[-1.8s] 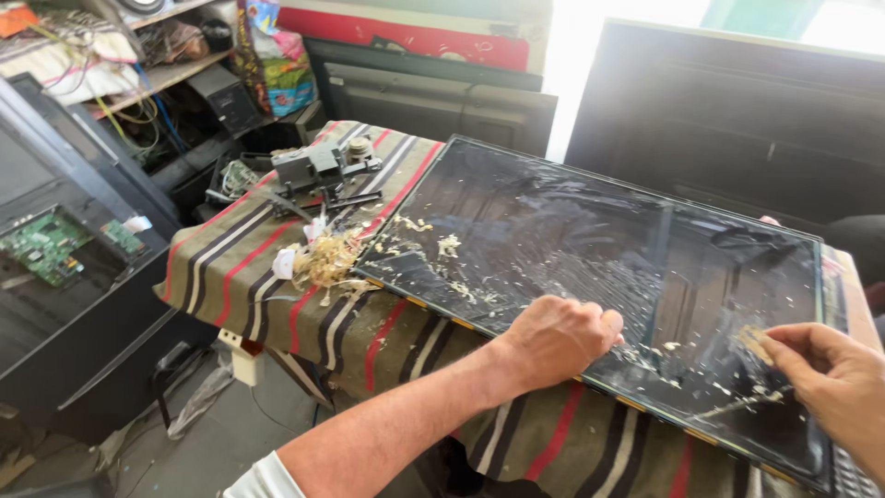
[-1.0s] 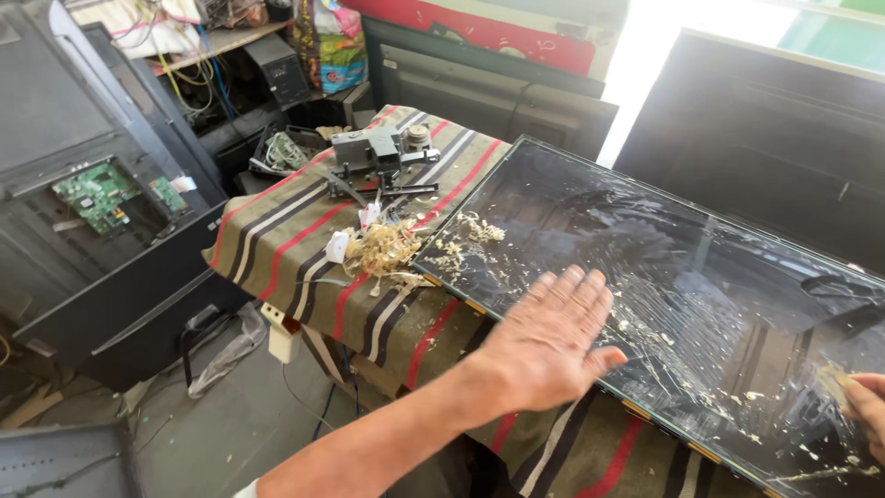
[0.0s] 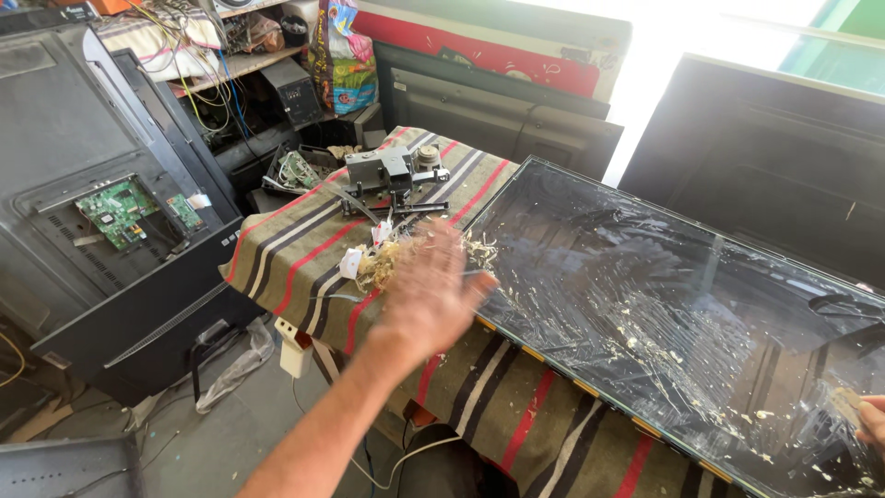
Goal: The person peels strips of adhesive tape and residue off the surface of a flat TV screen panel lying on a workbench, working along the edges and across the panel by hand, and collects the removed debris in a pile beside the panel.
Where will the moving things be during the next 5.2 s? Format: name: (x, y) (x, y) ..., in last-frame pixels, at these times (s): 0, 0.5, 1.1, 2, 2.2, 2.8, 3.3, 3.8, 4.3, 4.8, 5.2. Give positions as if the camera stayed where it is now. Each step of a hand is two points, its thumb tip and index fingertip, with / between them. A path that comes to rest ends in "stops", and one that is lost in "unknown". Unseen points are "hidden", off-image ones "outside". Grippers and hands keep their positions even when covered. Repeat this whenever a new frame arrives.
small razor blade scraper: (846, 407) (844, 405) (841, 401) (842, 401) (840, 400) (839, 396) (828, 392) (833, 389) (681, 292) (636, 239) (596, 213)
left hand: (492, 275)/(455, 225) (525, 280)/(494, 236) (541, 296)/(511, 242) (469, 232)/(473, 228) (468, 222)/(468, 229) (420, 219)/(417, 221) (461, 237)/(461, 227) (414, 215)/(407, 215) (441, 229)/(443, 230) (436, 235)/(442, 249) (442, 234)/(452, 230)
right hand: (832, 354)/(817, 363) (829, 353)/(821, 360) (829, 360)/(819, 367) (846, 374)/(836, 374) (833, 370)/(822, 374) (822, 355)/(811, 363) (813, 354)/(805, 356) (814, 360)/(809, 353) (689, 295)/(679, 277) (634, 237)/(637, 243) (595, 212)/(601, 212)

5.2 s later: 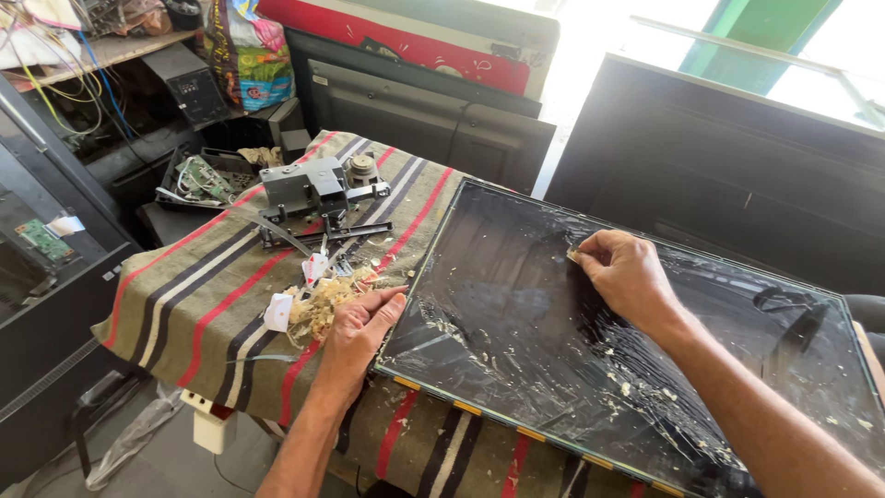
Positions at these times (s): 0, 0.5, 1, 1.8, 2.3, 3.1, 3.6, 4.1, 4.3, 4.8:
small razor blade scraper: (575, 256) (529, 232) (512, 227) (445, 253) (461, 208) (442, 255) (436, 243) (425, 256) (422, 264) (423, 253)
right hand: (576, 256)/(580, 255) (527, 231)/(533, 233) (513, 225)/(514, 224) (458, 240)/(458, 237) (458, 211)/(462, 209) (438, 257)/(447, 257) (433, 239)/(445, 243) (422, 253)/(436, 257) (421, 262)/(435, 265) (424, 247)/(435, 249)

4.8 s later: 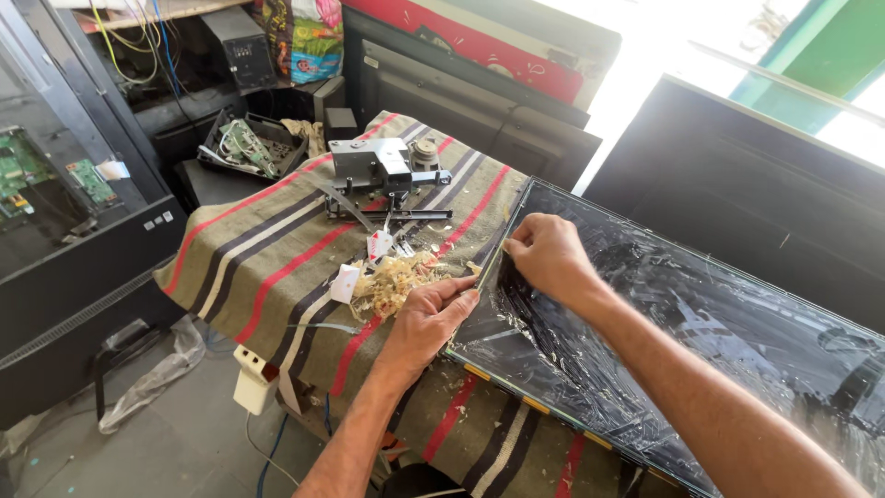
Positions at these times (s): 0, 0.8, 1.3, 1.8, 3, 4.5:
small razor blade scraper: (507, 246) (499, 257) (497, 254) (507, 247) (498, 246) (508, 295)
left hand: (475, 296)/(482, 280) (468, 295)/(479, 282) (467, 293)/(479, 280) (465, 294)/(474, 280) (464, 292)/(476, 283) (451, 275)/(466, 285)
right hand: (510, 241)/(519, 245) (502, 252)/(508, 257) (498, 250)/(509, 255) (506, 243)/(514, 249) (497, 241)/(508, 248) (506, 288)/(518, 295)

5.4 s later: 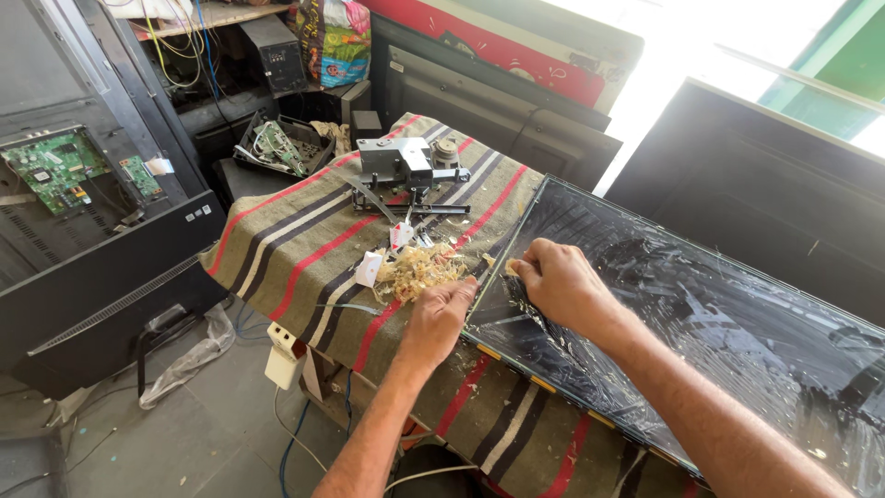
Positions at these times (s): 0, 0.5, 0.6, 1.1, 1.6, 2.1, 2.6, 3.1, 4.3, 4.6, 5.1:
small razor blade scraper: (513, 267) (505, 274) (505, 275) (501, 270) (502, 285) (501, 271) (518, 302) (538, 333) (573, 348) (554, 320) (561, 333)
left hand: (471, 279)/(483, 300) (475, 286)/(482, 304) (474, 286)/(483, 303) (474, 287)/(483, 307) (475, 288)/(482, 308) (472, 289)/(478, 309) (479, 289)/(487, 308) (476, 294)/(488, 303) (493, 298)/(503, 300) (494, 298)/(501, 317) (495, 299)/(505, 313)
right hand: (513, 261)/(528, 269) (507, 270)/(520, 276) (506, 273)/(520, 277) (504, 264)/(519, 272) (502, 283)/(514, 288) (503, 264)/(518, 273) (515, 300)/(536, 301) (540, 337)/(559, 338) (575, 350)/(595, 355) (554, 314)/(573, 320) (564, 332)/(577, 335)

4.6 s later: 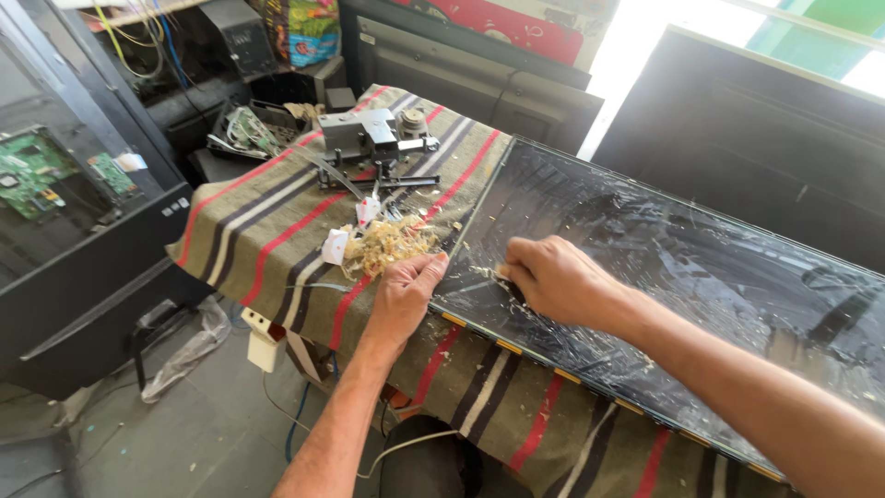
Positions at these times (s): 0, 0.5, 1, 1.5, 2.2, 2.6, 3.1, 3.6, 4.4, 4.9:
small razor blade scraper: (501, 273) (508, 285) (542, 324) (571, 355) (616, 306) (655, 341) (666, 343) (665, 342) (666, 338) (667, 327)
left hand: (443, 257)/(455, 276) (445, 257)/(458, 271) (444, 258)/(455, 275) (441, 258)/(455, 266) (477, 272)/(475, 236) (497, 290)/(504, 274) (502, 275)/(499, 277) (507, 282)/(509, 281) (505, 274)/(503, 279) (506, 286)/(523, 261)
right hand: (499, 266)/(520, 271) (511, 283)/(525, 286) (542, 324)/(561, 327) (568, 355)/(589, 358) (622, 316)/(631, 324) (658, 346)/(652, 357) (667, 347)/(661, 361) (668, 345)/(660, 359) (668, 343)/(662, 357) (669, 332)/(661, 330)

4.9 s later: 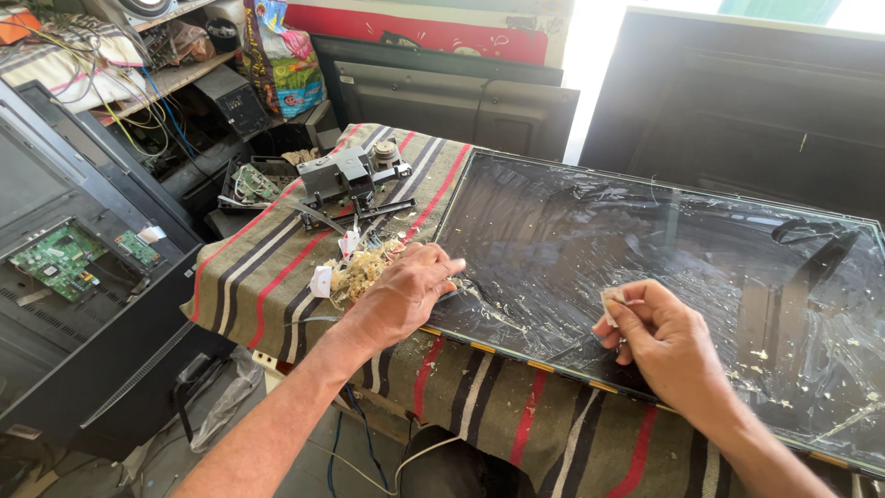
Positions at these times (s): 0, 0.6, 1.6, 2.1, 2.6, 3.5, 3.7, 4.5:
small razor blade scraper: (611, 303) hidden hidden hidden hidden (548, 284) (542, 277) (515, 283)
peeled strip of adhesive film: hidden (457, 287) (431, 282) (409, 280) (369, 247) hidden hidden hidden
left hand: (453, 289)/(466, 264) (441, 284)/(449, 285) (427, 276)/(425, 274) (408, 268)/(405, 274) (359, 240)/(370, 238) (465, 299)/(470, 289) (465, 298)/(461, 293) (444, 267)/(443, 272)
right hand: (612, 307)/(608, 306) (476, 360)/(493, 299) (476, 359)/(498, 295) (475, 358)/(500, 292) (475, 357)/(499, 291) (546, 284)/(538, 262) (541, 274)/(539, 259) (513, 287)/(515, 286)

